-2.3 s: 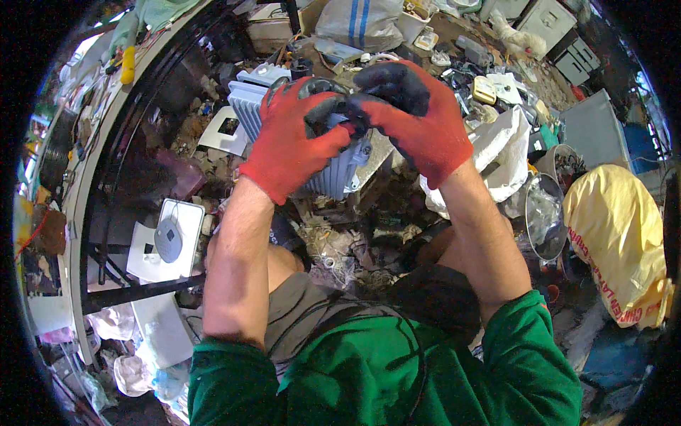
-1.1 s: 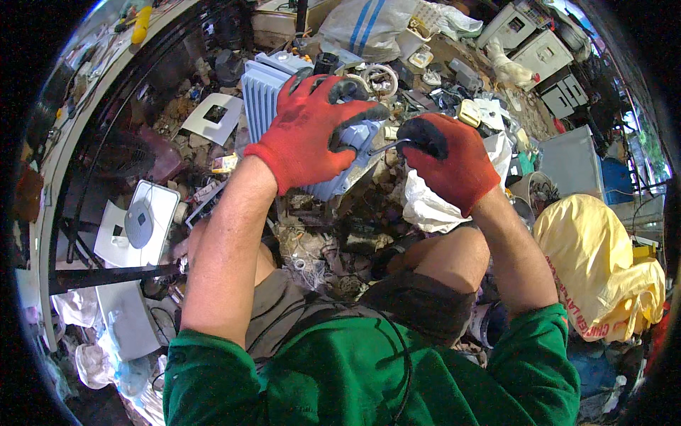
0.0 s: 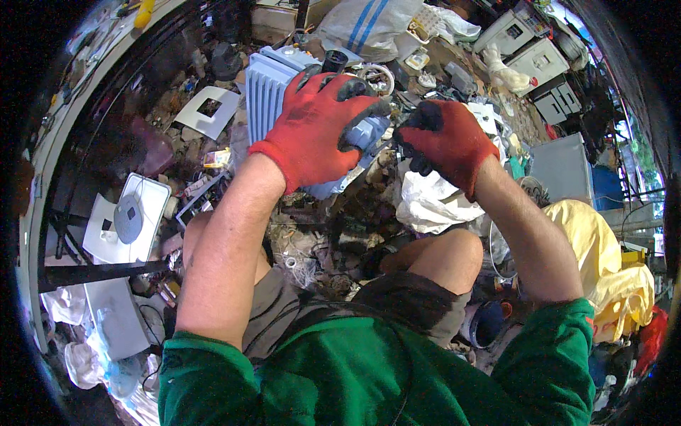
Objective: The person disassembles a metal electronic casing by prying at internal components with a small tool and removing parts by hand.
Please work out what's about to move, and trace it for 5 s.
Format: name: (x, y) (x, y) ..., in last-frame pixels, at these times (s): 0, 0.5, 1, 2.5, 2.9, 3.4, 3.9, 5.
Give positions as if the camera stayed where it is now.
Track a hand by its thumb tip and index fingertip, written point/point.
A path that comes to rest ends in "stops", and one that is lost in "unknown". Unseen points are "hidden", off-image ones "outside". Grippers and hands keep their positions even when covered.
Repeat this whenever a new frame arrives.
grey finned metal casing: (311, 121) (311, 122) (309, 120) (326, 111) (338, 115) (333, 114) (332, 116) (342, 114)
left hand: (354, 151)/(374, 99) (354, 151)/(376, 100) (358, 153)/(374, 99) (354, 150)/(364, 116) (356, 143)/(360, 113) (359, 142)/(359, 111) (357, 142)/(350, 110) (378, 142)/(365, 120)
right hand: (402, 132)/(410, 135) (383, 132)/(396, 139) (395, 141)/(397, 134) (391, 135)/(369, 105) (385, 133)/(364, 107) (386, 139)/(371, 122) (389, 127)/(365, 119) (358, 170)/(388, 134)

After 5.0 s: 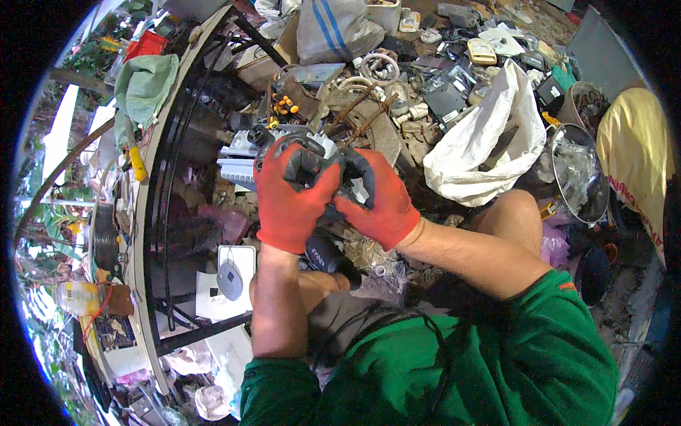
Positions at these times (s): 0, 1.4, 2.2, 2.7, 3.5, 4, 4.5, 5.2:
grey finned metal casing: (293, 168) (310, 178) (297, 176) (289, 177) stops
left hand: (337, 170)/(317, 158) (324, 168)/(309, 154) (313, 173)/(303, 147) (290, 190)/(312, 167) (307, 184)/(305, 161) (288, 219)/(297, 203) (297, 205)/(311, 181) (289, 200)/(310, 172)
right hand: (340, 200)/(349, 154) (326, 225)/(344, 157) (319, 212)/(334, 152) (318, 218)/(332, 154) (320, 212)/(335, 150) (318, 214)/(332, 153) (320, 217)/(333, 154) (322, 219)/(331, 156)

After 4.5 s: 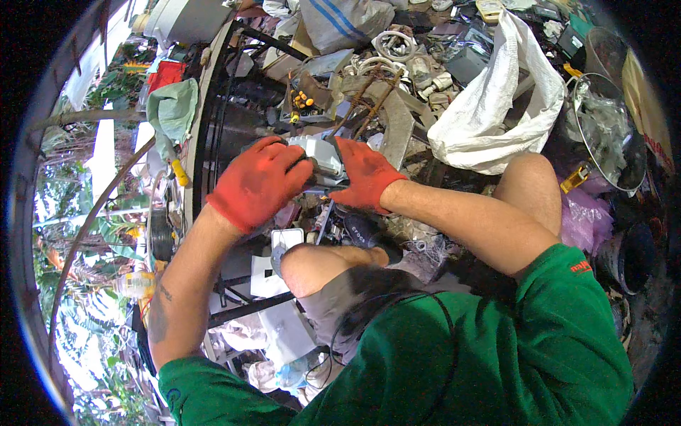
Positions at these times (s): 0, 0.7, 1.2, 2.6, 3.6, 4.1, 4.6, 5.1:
left hand: (297, 189)/(304, 168) (290, 186)/(304, 161) (309, 167)/(295, 168) (290, 177)/(301, 145) (285, 186)/(306, 166) (310, 178)/(301, 177) (288, 189)/(306, 168) (293, 167)/(290, 149)

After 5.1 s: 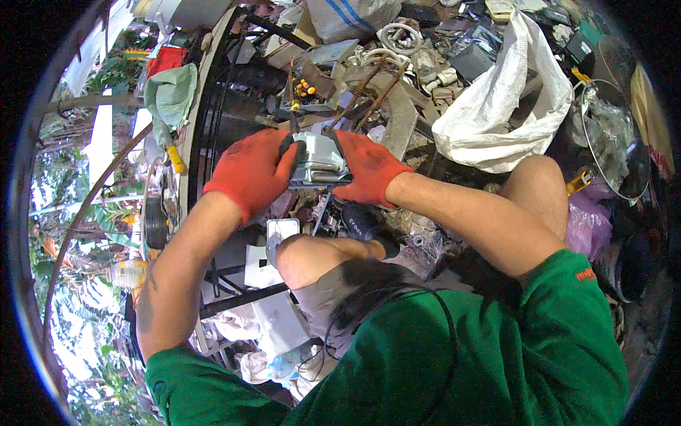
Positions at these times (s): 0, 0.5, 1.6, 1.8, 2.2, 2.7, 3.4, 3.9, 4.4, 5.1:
left hand: (292, 157)/(289, 138) (311, 175)/(314, 150) (304, 161)/(297, 156) (306, 164)/(305, 138) (285, 178)/(306, 160) (317, 157)/(308, 144) (299, 164)/(300, 142) (287, 167)/(296, 132) (317, 144)/(310, 129) (288, 176)/(314, 150)

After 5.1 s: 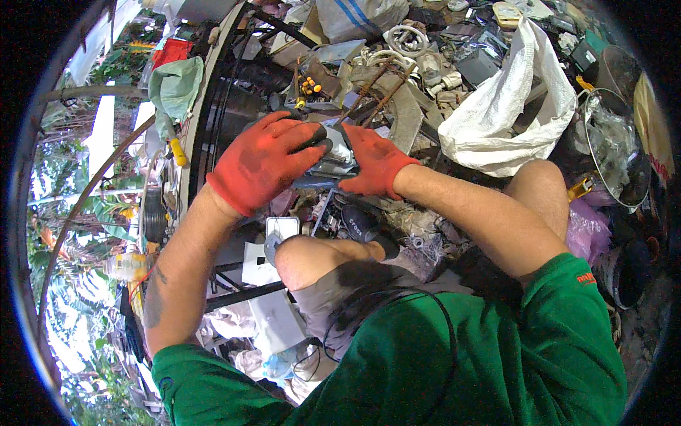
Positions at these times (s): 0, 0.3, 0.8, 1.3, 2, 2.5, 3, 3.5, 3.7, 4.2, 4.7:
left hand: (296, 170)/(323, 145) (314, 158)/(318, 135) (300, 167)/(319, 141) (326, 138)/(319, 116) (313, 157)/(326, 131) (314, 168)/(323, 149) (331, 134)/(312, 134) (323, 145)/(319, 129) (310, 159)/(313, 135) (313, 161)/(307, 153) (310, 173)/(317, 148)

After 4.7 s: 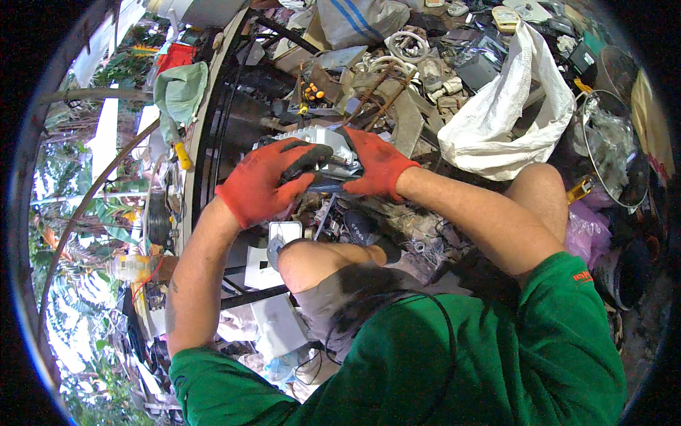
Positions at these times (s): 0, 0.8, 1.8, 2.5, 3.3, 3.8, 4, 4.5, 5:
grey finned metal casing: (313, 159) (304, 161) (297, 166) (297, 169) (299, 162) stops
small metal hex key: (333, 161) hidden hidden (332, 131) hidden hidden hidden hidden hidden
left hand: (311, 178)/(318, 154) (300, 128)/(295, 116) (316, 132)/(305, 118) (316, 126)/(303, 118) (304, 125)/(291, 115) (317, 126)/(302, 119) (316, 125)/(303, 118) (316, 126)/(301, 119) (316, 131)/(302, 119)
right hand: (347, 185)/(344, 126) (349, 184)/(351, 125) (367, 166)/(358, 143) (366, 168)/(360, 141) (368, 154)/(365, 132) (378, 156)/(374, 133) (376, 152)/(372, 132) (377, 152)/(370, 130) (374, 159)/(366, 135)

